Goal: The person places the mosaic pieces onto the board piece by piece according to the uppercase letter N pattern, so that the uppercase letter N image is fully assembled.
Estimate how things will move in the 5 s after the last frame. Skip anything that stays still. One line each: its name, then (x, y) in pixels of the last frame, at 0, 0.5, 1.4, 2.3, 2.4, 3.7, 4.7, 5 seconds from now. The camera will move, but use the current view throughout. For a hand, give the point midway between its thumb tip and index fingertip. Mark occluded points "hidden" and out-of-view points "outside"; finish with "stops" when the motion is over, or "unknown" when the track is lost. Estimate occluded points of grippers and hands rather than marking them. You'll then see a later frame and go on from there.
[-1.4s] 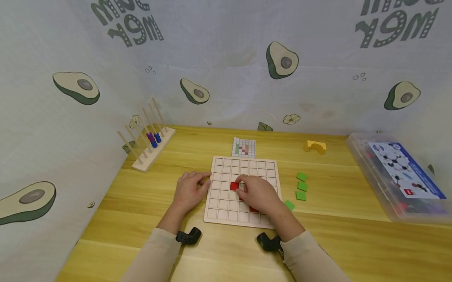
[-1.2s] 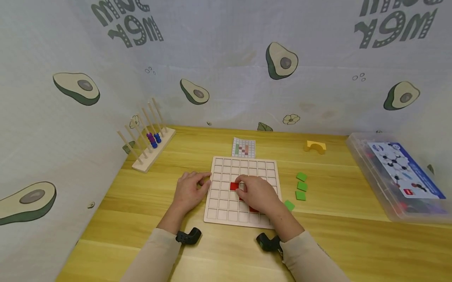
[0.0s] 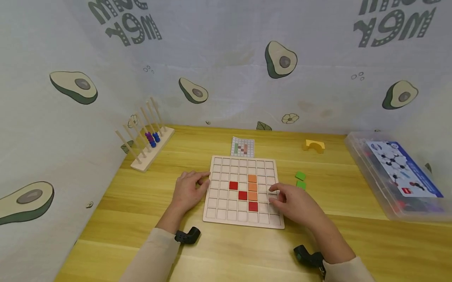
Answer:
green square tile: (288, 204) (288, 204) (287, 204) (284, 199) (282, 198) (227, 179) (224, 176) (225, 177)
right hand: (277, 198) (291, 207) (298, 211) (295, 205) (293, 204) (237, 182) (234, 177) (236, 177)

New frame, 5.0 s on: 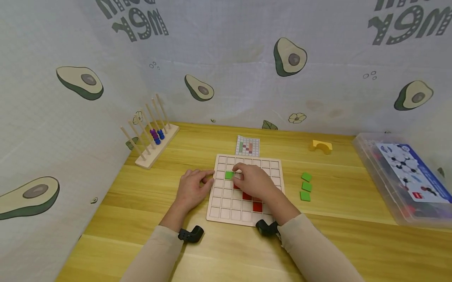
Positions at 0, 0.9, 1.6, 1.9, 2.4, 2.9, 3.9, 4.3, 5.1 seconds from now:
green square tile: (307, 177) (307, 177) (307, 177) (307, 177) (307, 177) (306, 177) (295, 171) (284, 175) (245, 189)
right hand: (241, 176) (286, 182) (323, 176) (325, 181) (321, 182) (321, 180) (307, 175) (297, 179) (257, 194)

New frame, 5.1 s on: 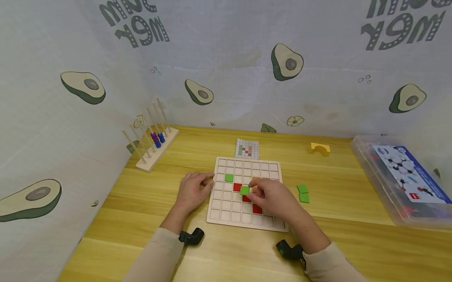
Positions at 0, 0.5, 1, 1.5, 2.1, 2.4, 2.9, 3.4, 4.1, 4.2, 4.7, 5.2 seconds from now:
green square tile: (244, 190) (230, 187) stops
right hand: (257, 195) (242, 191) (238, 189) (238, 188) (235, 187) (236, 187) (250, 186) (282, 188) (315, 184) (316, 185) (318, 184) (318, 191)

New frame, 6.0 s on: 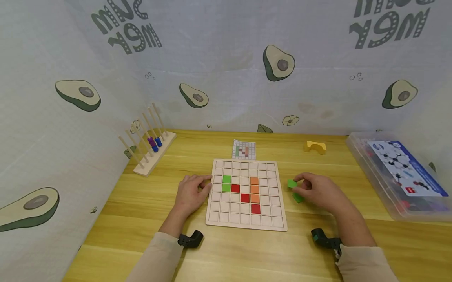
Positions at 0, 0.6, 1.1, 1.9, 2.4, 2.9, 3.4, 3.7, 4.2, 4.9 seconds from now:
green square tile: (292, 183) (259, 192) (234, 194) (225, 196) stops
right hand: (302, 188) (271, 197) (243, 199) (234, 199) (242, 198) (276, 198) (304, 198) (308, 197) (309, 200) (306, 201)

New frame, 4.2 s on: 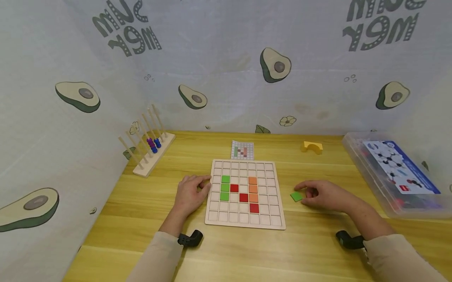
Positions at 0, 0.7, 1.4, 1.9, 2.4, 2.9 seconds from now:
green square tile: (297, 196) (291, 195) (267, 201) (247, 203) (226, 203) (223, 204)
right hand: (306, 199) (303, 200) (278, 204) (259, 208) (237, 207) (234, 208)

